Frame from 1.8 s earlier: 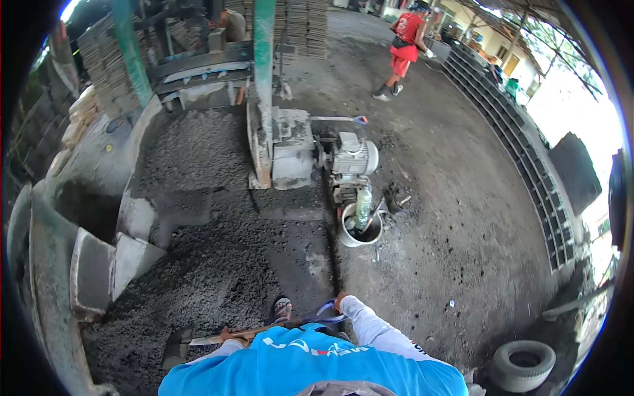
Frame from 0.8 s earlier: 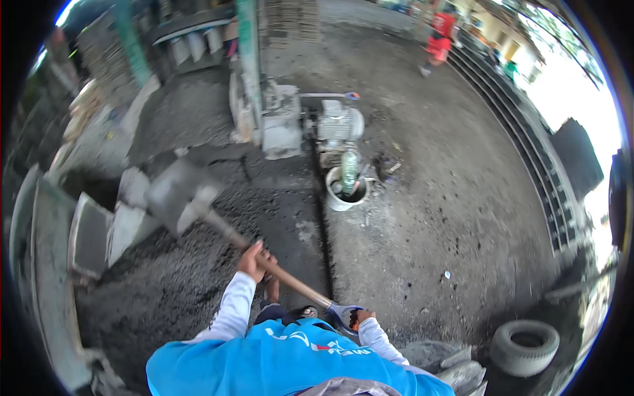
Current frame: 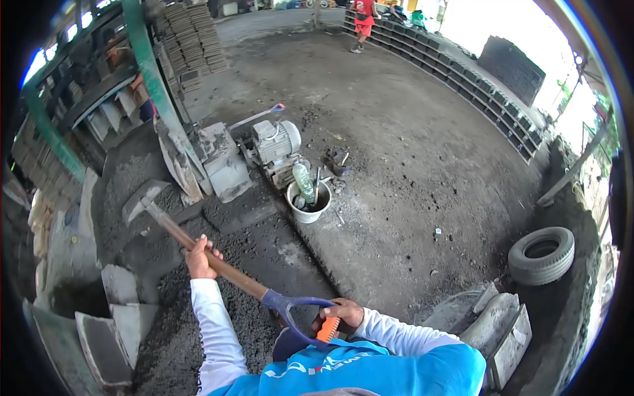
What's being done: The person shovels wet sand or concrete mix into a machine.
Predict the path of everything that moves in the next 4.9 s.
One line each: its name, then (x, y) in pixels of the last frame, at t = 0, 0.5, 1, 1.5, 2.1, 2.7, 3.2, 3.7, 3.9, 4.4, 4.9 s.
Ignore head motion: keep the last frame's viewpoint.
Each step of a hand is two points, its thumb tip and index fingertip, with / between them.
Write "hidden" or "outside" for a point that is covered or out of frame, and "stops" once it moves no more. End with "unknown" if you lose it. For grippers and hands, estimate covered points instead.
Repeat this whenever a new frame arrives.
shovel with wooden shaft and blue-orange grip: (220, 267) (207, 271) (201, 276) (199, 275) (200, 275) (202, 278) (201, 278) (203, 277) (209, 283) (230, 280) (288, 311)
left hand: (203, 236)/(201, 241) (186, 232)/(186, 238) (182, 238)/(184, 247) (180, 237)/(183, 243) (180, 239)/(185, 246) (181, 239)/(186, 247) (181, 241)/(187, 248) (182, 243)/(188, 246) (182, 241)/(189, 246) (208, 247)/(210, 251) (268, 303)/(269, 306)
right hand: (326, 313)/(320, 317) (303, 319)/(296, 325) (297, 335)/(289, 333) (299, 338)/(291, 335) (299, 339)/(291, 335) (297, 340)/(290, 335) (296, 340)/(292, 336) (296, 341)/(292, 334) (296, 338)/(292, 331) (334, 322)/(329, 319) (385, 271)/(384, 271)

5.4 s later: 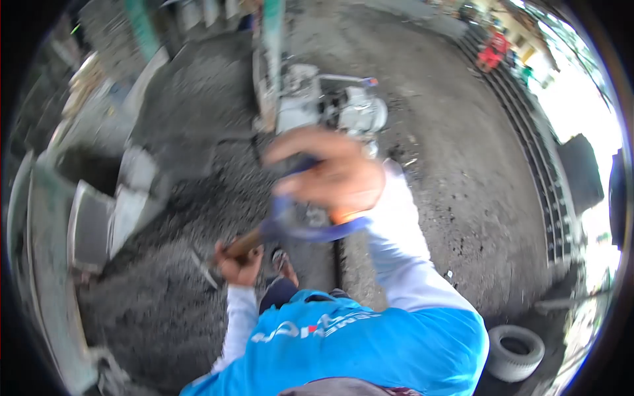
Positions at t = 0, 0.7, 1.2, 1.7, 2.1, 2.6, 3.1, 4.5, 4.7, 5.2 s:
shovel with wooden shaft and blue-orange grip: (248, 243) (184, 271) stops
left hand: (220, 242)/(233, 239) (170, 260)/(175, 263) (175, 266)/(179, 262) (195, 258)/(199, 255) (234, 179)/(240, 182) (275, 82)/(261, 83) (265, 90)/(249, 87) stops
right hand: (288, 194)/(280, 170) (245, 220)/(250, 214) (281, 169)/(288, 163) (295, 166)/(294, 159) (306, 195)/(304, 193) (349, 210)/(350, 212) (371, 188)/(371, 189) (371, 183)/(372, 185) (372, 179)/(372, 183) (378, 181)/(377, 185)

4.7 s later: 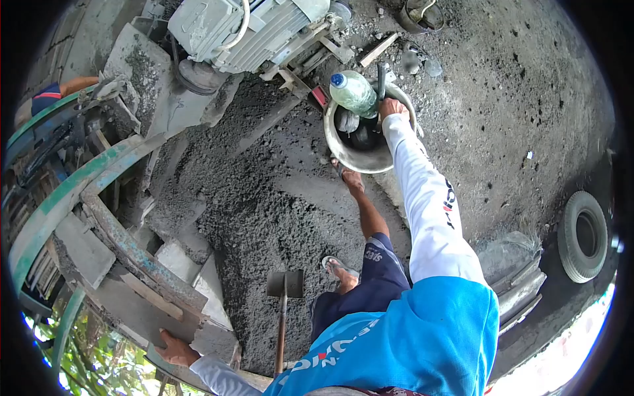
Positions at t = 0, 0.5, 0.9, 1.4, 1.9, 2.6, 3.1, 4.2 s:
round grey rubber disc: hidden hidden (377, 167) (292, 382) (285, 381) (326, 277) (320, 283) (283, 281)
left hand: (159, 328)/(158, 342) (159, 329)/(156, 344) (160, 339)/(154, 345) (277, 392)/(286, 379) (269, 389)/(273, 378) (330, 324)/(329, 323) (317, 359)/(316, 351) (278, 284)/(283, 273)
right hand: (382, 105)/(385, 107) (396, 114)/(396, 118) (414, 180)/(412, 179) (306, 381)/(302, 373) (294, 384)/(285, 372) (329, 283)/(329, 262) (331, 290)/(326, 281) (320, 240)/(322, 230)

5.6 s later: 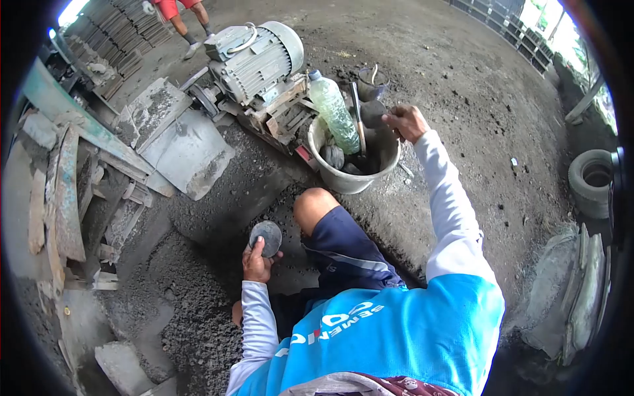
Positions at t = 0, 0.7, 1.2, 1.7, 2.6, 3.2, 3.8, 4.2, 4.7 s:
round grey rubber disc: (266, 239) (234, 262) (199, 323) (198, 323) (218, 334) (219, 342) (220, 348) stops
left hand: (260, 237)/(264, 231) (211, 267)/(229, 250) (194, 324)/(195, 314) (191, 327)/(189, 318) (211, 335)/(211, 330) (213, 344)/(211, 339) (213, 351)/(213, 346) stops
right hand: (386, 119)/(390, 124) (239, 241)/(240, 238) (203, 316)/(191, 310) (198, 317)/(189, 307) (140, 214)/(137, 203) (149, 206)/(145, 199) (161, 211)/(157, 203) (169, 218)/(164, 211) (168, 218)/(164, 215)

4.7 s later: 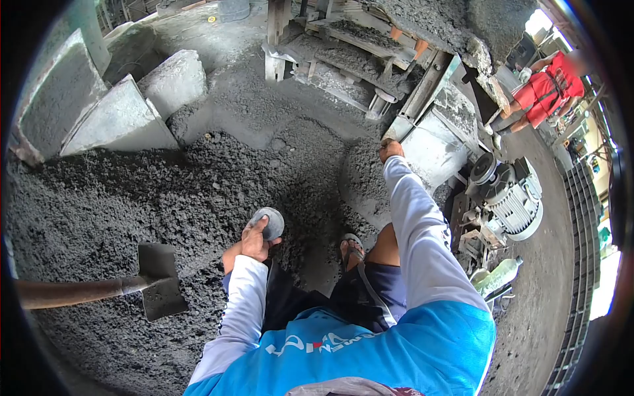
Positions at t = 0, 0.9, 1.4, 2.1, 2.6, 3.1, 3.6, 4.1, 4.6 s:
round grey rubber disc: (266, 224) (266, 223) (260, 228) (238, 256) (241, 249) (242, 248) (245, 244) (249, 243) (252, 242)
round grey rubber disc: hidden hidden hidden (384, 130) hidden hidden hidden (388, 90) (385, 89)
left hand: (265, 217)/(264, 214) (266, 216)/(264, 213) (258, 221)/(258, 218) (233, 251)/(233, 248) (237, 244)/(237, 240) (238, 243)/(237, 240) (242, 239)/(240, 237) (245, 238)/(243, 235) (248, 237)/(246, 235)
right hand: (383, 149)/(383, 144) (383, 149)/(383, 144) (375, 143)/(376, 140) (391, 111)/(387, 114) (388, 117)/(390, 115) (387, 117)/(390, 113) (388, 106)/(388, 109) (390, 106)/(392, 109) (393, 90)/(389, 93)

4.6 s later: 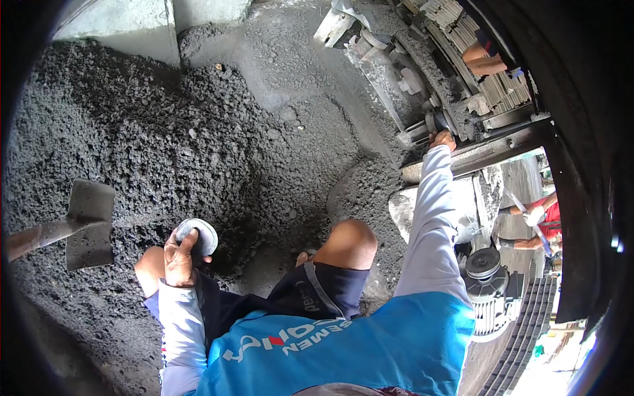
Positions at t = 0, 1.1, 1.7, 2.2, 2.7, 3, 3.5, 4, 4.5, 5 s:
round grey rubber disc: (197, 239) (204, 238) (201, 236) (202, 234) (205, 232) (203, 234) (202, 235) (207, 236) stops
left hand: (194, 231)/(194, 224) (201, 231)/(200, 224) (199, 230)/(198, 222) (199, 226)/(198, 219) (203, 225)/(202, 218) (201, 227)/(200, 221) (201, 228)/(200, 222) (206, 230)/(205, 223) stops
right hand: (447, 130)/(441, 130) (442, 129)/(438, 131) (440, 131)/(437, 131) (444, 129)/(441, 129) (443, 130)/(439, 131) (440, 131)/(438, 131) (441, 132)/(437, 133) (441, 133)/(438, 132) (444, 132)/(440, 132) (436, 138)/(434, 138)

